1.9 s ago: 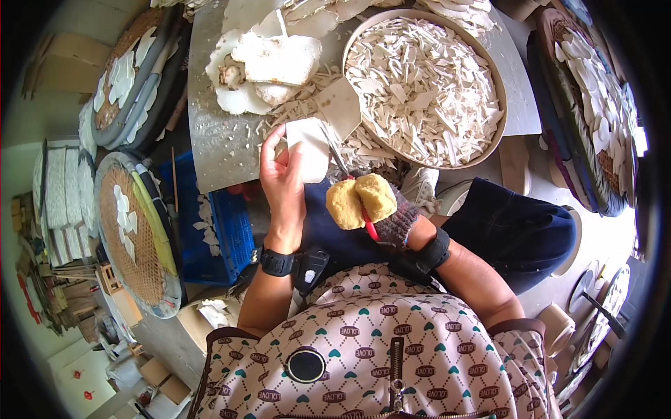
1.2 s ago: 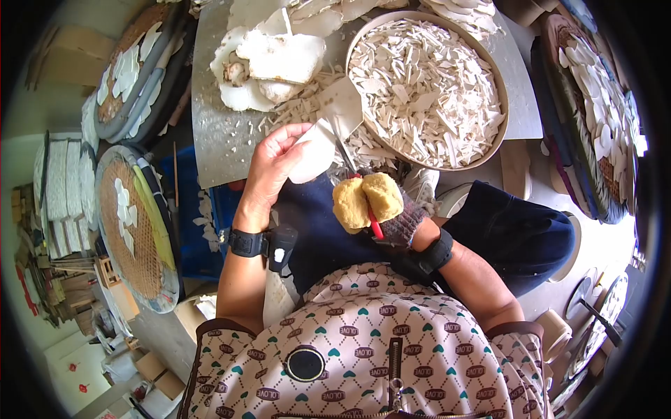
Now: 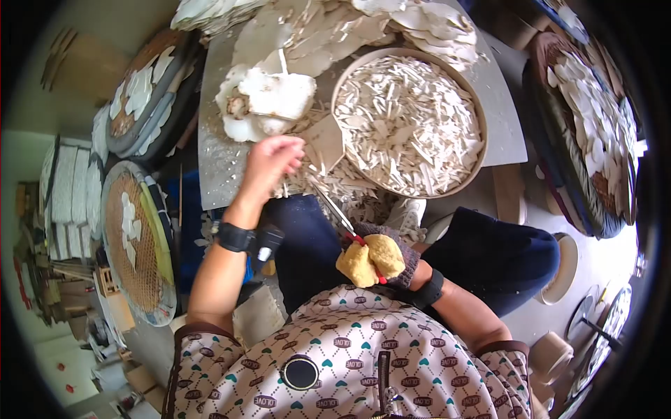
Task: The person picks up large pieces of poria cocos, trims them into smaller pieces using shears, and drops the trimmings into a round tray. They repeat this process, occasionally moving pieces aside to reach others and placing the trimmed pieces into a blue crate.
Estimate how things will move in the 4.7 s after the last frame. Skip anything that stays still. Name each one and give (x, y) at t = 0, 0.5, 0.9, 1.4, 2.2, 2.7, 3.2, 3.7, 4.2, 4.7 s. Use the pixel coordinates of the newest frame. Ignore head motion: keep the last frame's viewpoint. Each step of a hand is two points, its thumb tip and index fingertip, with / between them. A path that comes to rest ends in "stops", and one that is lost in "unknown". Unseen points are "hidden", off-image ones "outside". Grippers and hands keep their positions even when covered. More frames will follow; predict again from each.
small brown-skinned poria piece: (238, 106) (238, 106) (238, 106) (238, 106) (223, 135) hidden hidden hidden hidden hidden
ragged white poria slice: (240, 123) (240, 123) (240, 123) (240, 123) (240, 123) (240, 123) (235, 114) (230, 159) (267, 177) hidden
left hand: (300, 144)/(300, 136) (273, 118)/(269, 114) (255, 114)/(250, 111) (178, 319)/(179, 310) (214, 138)/(210, 136) (165, 233)/(164, 225) (243, 112)/(247, 109) (224, 177)/(214, 164) (242, 189)/(243, 186) (192, 302)/(190, 296)
right hand: (357, 266)/(350, 248) (351, 270)/(343, 248) (351, 273)/(344, 244) (352, 258)/(346, 243) (349, 257)/(343, 242) (357, 232)/(350, 237) (358, 234)/(350, 240) (350, 254)/(346, 241) (358, 265)/(349, 240) (356, 260)/(347, 242)

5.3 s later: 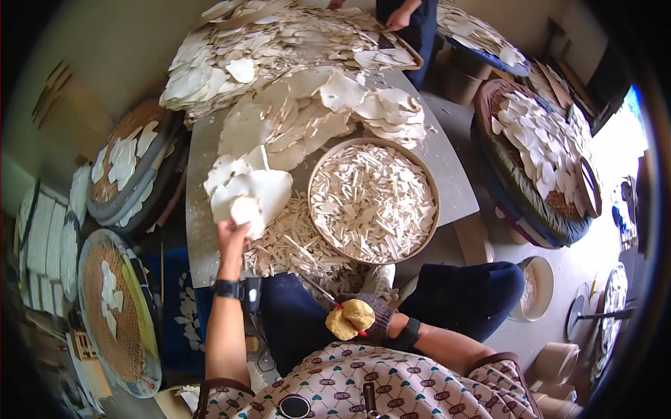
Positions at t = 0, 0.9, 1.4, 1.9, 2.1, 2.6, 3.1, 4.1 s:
shears with foam-padded red handles: (340, 308) (346, 311) (339, 311) (334, 308) (332, 311) (336, 282) (324, 287) (331, 278)
brown-rimmed poria slice: (392, 106) (392, 106) (389, 100) (382, 104) (336, 149) (291, 248) (260, 234) (271, 233)
left hand: (246, 226)/(234, 223) (331, 134)/(332, 126) (401, 113)/(394, 103) (371, 118)/(370, 116) (324, 164)/(324, 158) (275, 258)/(274, 235) (258, 247)/(248, 235) (266, 251)/(252, 234)
right hand: (342, 328)/(336, 313) (343, 318)/(339, 312) (336, 313)/(328, 305) (338, 319)/(335, 310) (337, 323)/(330, 317) (346, 292)/(331, 291) (324, 299)/(315, 297) (332, 290)/(320, 287)

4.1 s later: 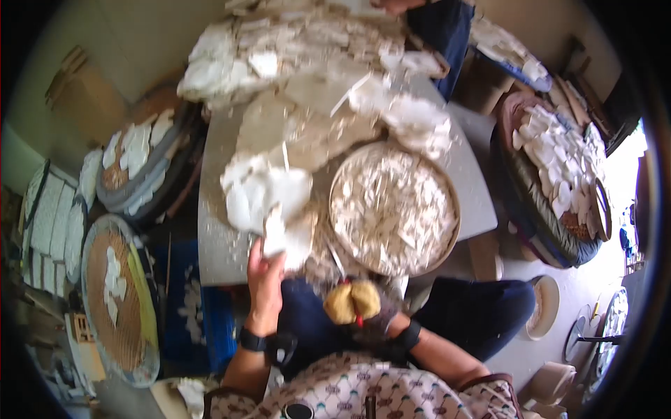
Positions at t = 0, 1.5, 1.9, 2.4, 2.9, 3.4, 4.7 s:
shears with foam-padded red handles: (348, 287) (329, 281) (326, 276) (328, 281) (328, 288) (332, 286) (334, 291)
brown-rimmed poria slice: (290, 237) (303, 248) (306, 249) (295, 259) stops
left hand: (284, 255)/(271, 236) (295, 254)/(283, 232) (298, 255)/(287, 234) (289, 259)/(280, 239) (291, 261)/(282, 243) (296, 262)/(286, 243) (290, 258)/(276, 241)
right hand: (349, 300)/(336, 296) (325, 292)/(314, 296) (321, 286)/(312, 284) (326, 286)/(313, 287) (324, 308)/(320, 293) (337, 292)/(322, 290) (327, 304)/(320, 302)

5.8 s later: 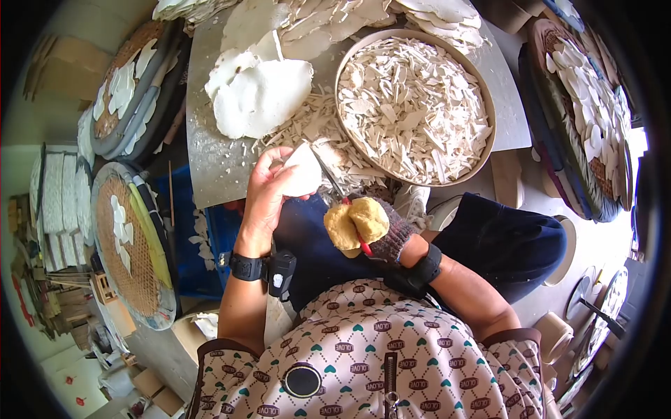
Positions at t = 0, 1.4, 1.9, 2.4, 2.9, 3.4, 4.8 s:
shears with foam-padded red handles: (348, 206) (379, 224) (377, 218) (368, 219) (340, 207) (348, 205) (332, 220)
small poria offcut: hidden hidden (309, 147) (298, 128) (306, 144) (313, 152) hidden
left hand: (297, 166)/(299, 151) (279, 91)/(292, 74) (311, 149)/(301, 128) (294, 131)/(288, 128) (303, 153)/(296, 142) (309, 155)/(306, 144) (178, 184)/(172, 176)
right hand: (342, 236)/(338, 221) (382, 233)/(368, 235) (386, 225)/(373, 214) (376, 220)/(366, 214) (337, 229)/(330, 218) (342, 227)/(338, 218) (335, 246)/(331, 232)

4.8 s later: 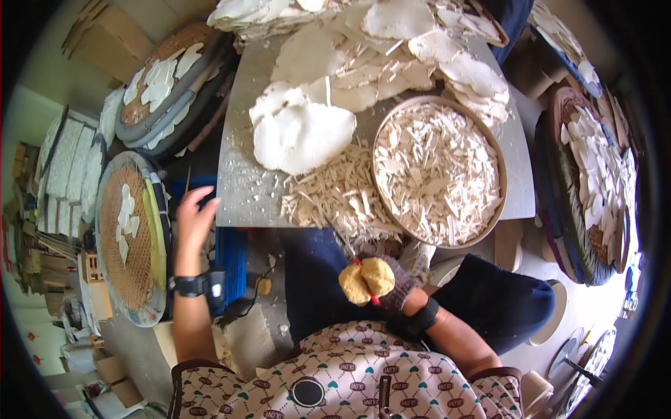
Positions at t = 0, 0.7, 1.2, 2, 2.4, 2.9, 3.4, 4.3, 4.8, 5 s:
shears with foam-padded red handles: (358, 265) (377, 269) (379, 273) (377, 266) (380, 267) (382, 272) (382, 279) (390, 249) (386, 252) (383, 246)
broad rounded poria slice: (303, 136) (291, 124) (322, 104) (322, 104) (322, 104) hidden hidden hidden hidden hidden
stack of white poria slices: (396, 31) (396, 31) (396, 31) outside (263, 52) (282, 97) (297, 106) stops
large squarish white poria slice: hidden (401, 16) (401, 16) (343, 0) (308, 60) (309, 127) (306, 137) (324, 211) (317, 201) (320, 206)
left hand: (216, 200)/(210, 190) (247, 120)/(248, 107) (378, 52)/(392, 24) (316, 10)/(310, 0) (270, 73)/(269, 67) (294, 139)/(267, 117) (280, 144)/(278, 138) (318, 249)/(291, 225) (313, 230)/(284, 201) (314, 233)/(288, 202)
right hand: (357, 288)/(354, 275) (373, 292)/(374, 279) (375, 295)/(373, 277) (376, 290)/(375, 275) (377, 292)/(378, 271) (377, 299)/(378, 272) (377, 306)/(378, 276) (396, 249)/(384, 243) (373, 268)/(369, 258) (373, 259)/(368, 253)

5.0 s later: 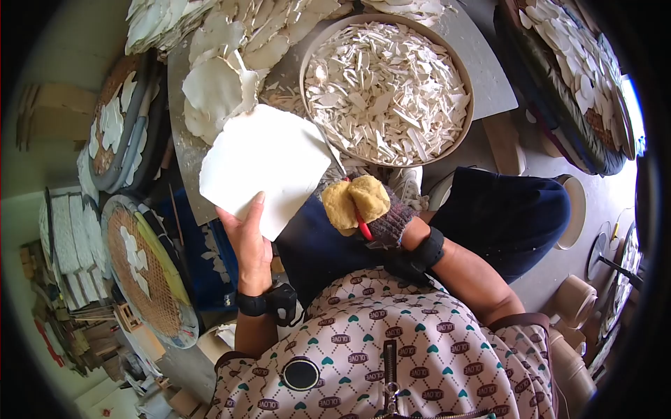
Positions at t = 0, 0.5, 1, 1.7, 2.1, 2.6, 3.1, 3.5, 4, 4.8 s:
large squarish white poria slice: (265, 170) (265, 167) (270, 168) (267, 160) (272, 161) (269, 158) (268, 153) (263, 149) (277, 152) (265, 159)
left hand: (260, 198)/(229, 178) (253, 197)/(227, 170) (249, 194)/(237, 162) (282, 179)/(274, 167) (282, 181)/(270, 168) (278, 181)/(266, 165) (269, 179)/(252, 160) (259, 173)/(238, 158) (271, 182)/(236, 164) (265, 194)/(222, 171)
right hand: (341, 203)/(336, 199) (342, 205)/(335, 197) (341, 212)/(335, 201) (336, 220)/(336, 198) (336, 215)/(336, 196) (336, 217)/(332, 198) (341, 216)/(337, 199) (339, 208)/(335, 196) (343, 206)/(338, 189) (335, 212)/(330, 196)

